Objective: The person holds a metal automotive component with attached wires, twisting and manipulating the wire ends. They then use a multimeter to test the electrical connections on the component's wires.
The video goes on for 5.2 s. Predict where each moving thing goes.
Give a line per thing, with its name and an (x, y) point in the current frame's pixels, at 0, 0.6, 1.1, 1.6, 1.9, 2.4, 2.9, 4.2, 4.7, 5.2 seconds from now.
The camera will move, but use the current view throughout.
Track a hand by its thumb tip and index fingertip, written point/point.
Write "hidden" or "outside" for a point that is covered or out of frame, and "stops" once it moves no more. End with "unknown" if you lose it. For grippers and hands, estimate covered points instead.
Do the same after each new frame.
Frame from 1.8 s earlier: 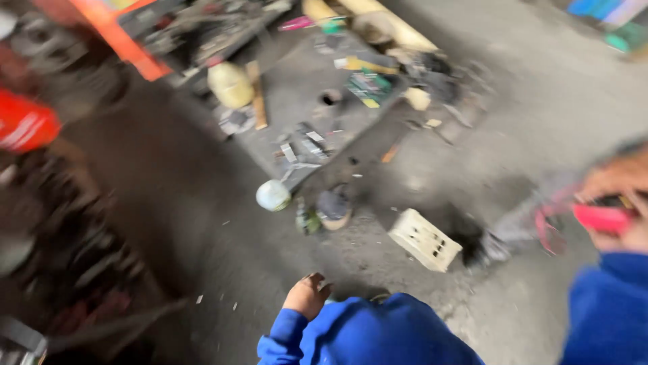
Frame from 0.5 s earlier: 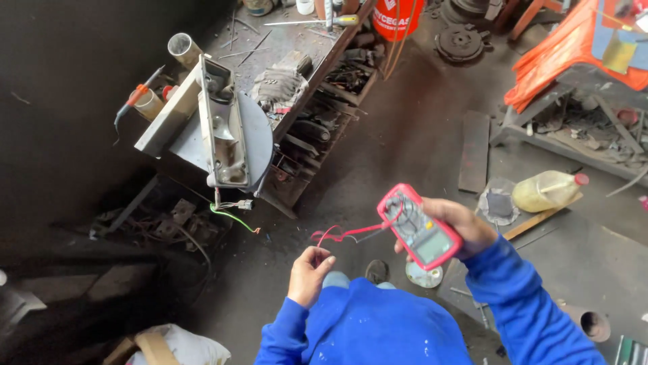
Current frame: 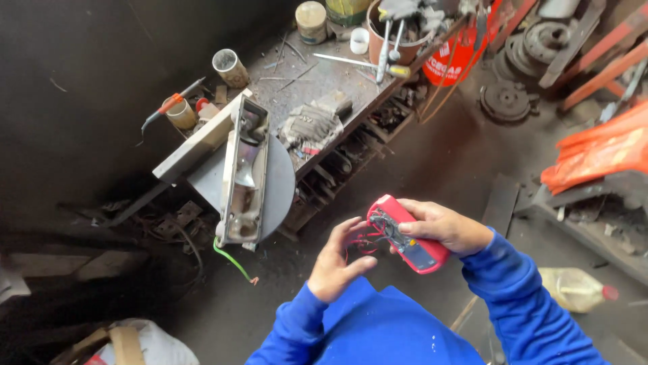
red digital multimeter: (407, 235) (420, 143) (426, 140) (383, 121) (376, 126) (367, 139) (358, 149) (333, 55) (330, 105) (333, 98)
left hand: (374, 259)/(361, 224) (366, 158)/(370, 160) (425, 155)/(405, 142) (393, 130)/(387, 128) (389, 143)/(379, 137) (375, 162)/(369, 151) (362, 168)/(359, 160) unknown
right hand: (400, 228)/(379, 212) (416, 159)/(393, 131) (411, 122)/(403, 141) (398, 124)/(392, 103) (381, 133)/(381, 120) (368, 144)/(364, 141) (365, 149)/(363, 130) (333, 42)/(333, 40) (325, 96)/(327, 89) (332, 101)/(329, 100)

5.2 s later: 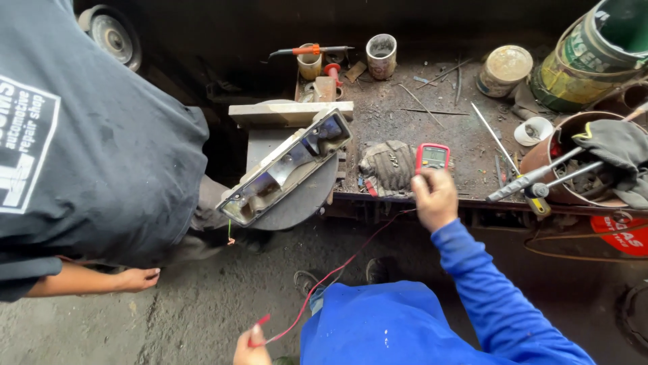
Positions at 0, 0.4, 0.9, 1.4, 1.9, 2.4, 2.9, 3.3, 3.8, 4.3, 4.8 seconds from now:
wire harness connector plug: hidden hidden hidden hidden (267, 210) (268, 212) (258, 227) (252, 229) (235, 241) (217, 260) (216, 258)
red test probe with lead: (259, 324) (315, 275) (277, 259) (247, 247) (223, 237) (248, 241) (253, 249) (249, 253) (244, 258) (229, 265) (227, 265)
black test probe with lead: hidden (316, 283) (294, 275) (294, 219) (282, 222) (255, 267) (265, 253) (272, 259) (263, 269) (254, 279) (250, 279)
left hand: (256, 328)/(258, 329) (335, 308)/(345, 302) (288, 282)/(304, 282) (217, 241)/(229, 235) (227, 235)/(231, 237) (261, 210)/(265, 209) (254, 224)/(253, 227) (242, 220)/(246, 225) (235, 249)/(228, 233) (217, 263)/(206, 253) (214, 260)/(203, 251)
right hand: (417, 179)/(417, 174) (312, 259)/(314, 261) (300, 283)/(279, 259) (293, 225)/(285, 202) (277, 230)/(275, 198) (234, 257)/(247, 257) (242, 264)/(256, 249) (259, 262)/(269, 270) (248, 268)/(247, 260) (237, 278)/(236, 267) (236, 276)/(234, 267)

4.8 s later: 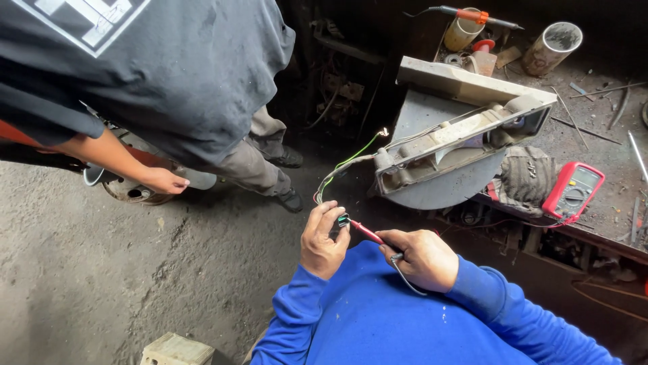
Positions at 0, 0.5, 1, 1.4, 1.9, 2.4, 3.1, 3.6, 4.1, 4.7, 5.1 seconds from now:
wire harness connector plug: (342, 220) (342, 218) (343, 219) (344, 219) (341, 216) (339, 216) (341, 216) (343, 218) (340, 220) (349, 227) (355, 231)
red test probe with lead: (369, 233) (366, 229) (369, 228) (369, 226) (363, 222) (363, 221) (361, 223) (364, 225) (362, 226) (367, 230) (374, 234)
black test probe with lead: (395, 257) (390, 249) (389, 247) (387, 238) (380, 231) (382, 230) (380, 239) (382, 240) (381, 239) (382, 243) (390, 249)
left hand: (346, 223)/(342, 211) (347, 222)/(345, 209) (351, 221)/(352, 208) (362, 231)/(356, 212) (359, 225)/(351, 206) (358, 224)/(348, 210) (356, 223)/(348, 210) (359, 227)/(351, 212) (351, 224)/(347, 212) (363, 242)/(361, 220) (374, 237)/(367, 226)
right hand: (381, 249)/(374, 238) (375, 243)/(367, 234) (376, 240)/(370, 232) (375, 236)/(371, 231) (368, 229)/(372, 232) (371, 229)/(375, 230) (371, 238)/(370, 230) (373, 239)/(371, 231) (373, 240)/(369, 231) (377, 244)/(386, 244) (384, 247)/(395, 249)

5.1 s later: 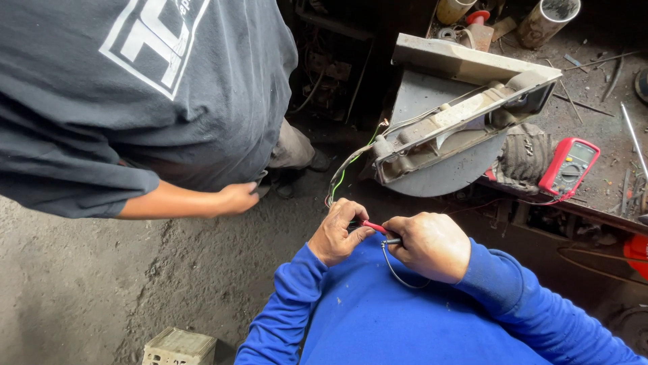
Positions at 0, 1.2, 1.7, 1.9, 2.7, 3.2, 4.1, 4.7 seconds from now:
wire harness connector plug: (354, 223) (348, 223) (348, 221) (347, 221) (347, 216) (345, 219) (328, 210) (329, 205)
red test probe with lead: (376, 227) (379, 229) (379, 228) (378, 227) (379, 221) (382, 222) (398, 229) (395, 234)
black test probe with lead: (393, 241) (426, 162) (425, 161) (423, 167) (427, 167) (454, 211) (414, 234) (407, 236)
left hand: (375, 229)/(367, 218) (367, 228)/(369, 223) (365, 227)/(366, 221) (363, 225)/(364, 220) (363, 222)/(364, 217) (366, 224)/(365, 218) (318, 205)/(319, 194) (313, 193)/(325, 190)
right hand: (387, 239)/(398, 240) (414, 158)/(412, 150) (407, 159)/(404, 154) (404, 163)/(401, 154) (411, 165)/(409, 156) (442, 214)/(423, 206) (388, 230)/(380, 221) (386, 237)/(378, 227)

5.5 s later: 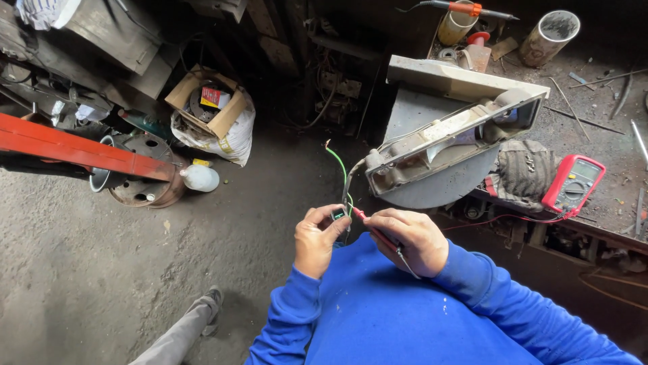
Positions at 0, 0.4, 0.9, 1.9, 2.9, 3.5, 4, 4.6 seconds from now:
wire harness connector plug: (338, 215) (346, 218) (342, 222) (343, 229) (356, 228) stops
red test probe with lead: (376, 230) (356, 235) (371, 235) (369, 243) (382, 245) (371, 244) stops
black test probe with lead: (388, 238) (381, 260) (383, 248) (383, 252) (396, 254) (381, 265) stops
left hand: (350, 219)/(340, 206) (356, 230)/(347, 211) (353, 223)/(345, 212) (356, 230)/(348, 220) (366, 232)/(359, 221) (370, 233)/(360, 223) (366, 235)/(362, 221) (372, 236)/(360, 224)
right hand: (370, 234)/(363, 225) (363, 245)/(357, 242) (367, 239)/(361, 233) (365, 247)/(361, 244) (377, 249)/(374, 245) (371, 253)/(369, 249) (367, 255)/(369, 253) (367, 255)/(364, 252)

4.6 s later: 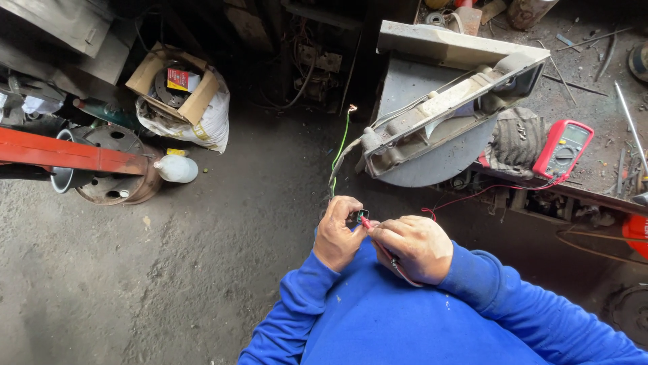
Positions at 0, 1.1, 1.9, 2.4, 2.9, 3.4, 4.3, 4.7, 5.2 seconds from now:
red test probe with lead: (374, 232) (374, 226) (382, 235) (382, 233) (380, 226) (380, 235) (380, 243) (384, 243) (399, 232)
black test probe with lead: (387, 253) (392, 250) (399, 249) (393, 256) (390, 253) (393, 248) (434, 188) (438, 189) (413, 234)
left hand: (374, 220)/(360, 209) (371, 227)/(374, 209) (377, 230)/(376, 216) (378, 230)/(381, 211) (378, 227)/(381, 211) (371, 225)/(375, 216) (367, 229)/(371, 225) (369, 227)/(372, 224) (376, 223)/(377, 219)
right hand: (374, 243)/(370, 240) (376, 242)/(372, 236) (381, 243)/(377, 238) (380, 242)/(381, 239) (377, 240)/(382, 240) (376, 242)/(371, 236) (434, 181)/(414, 169) (434, 178)/(410, 184) (387, 233)/(378, 223)

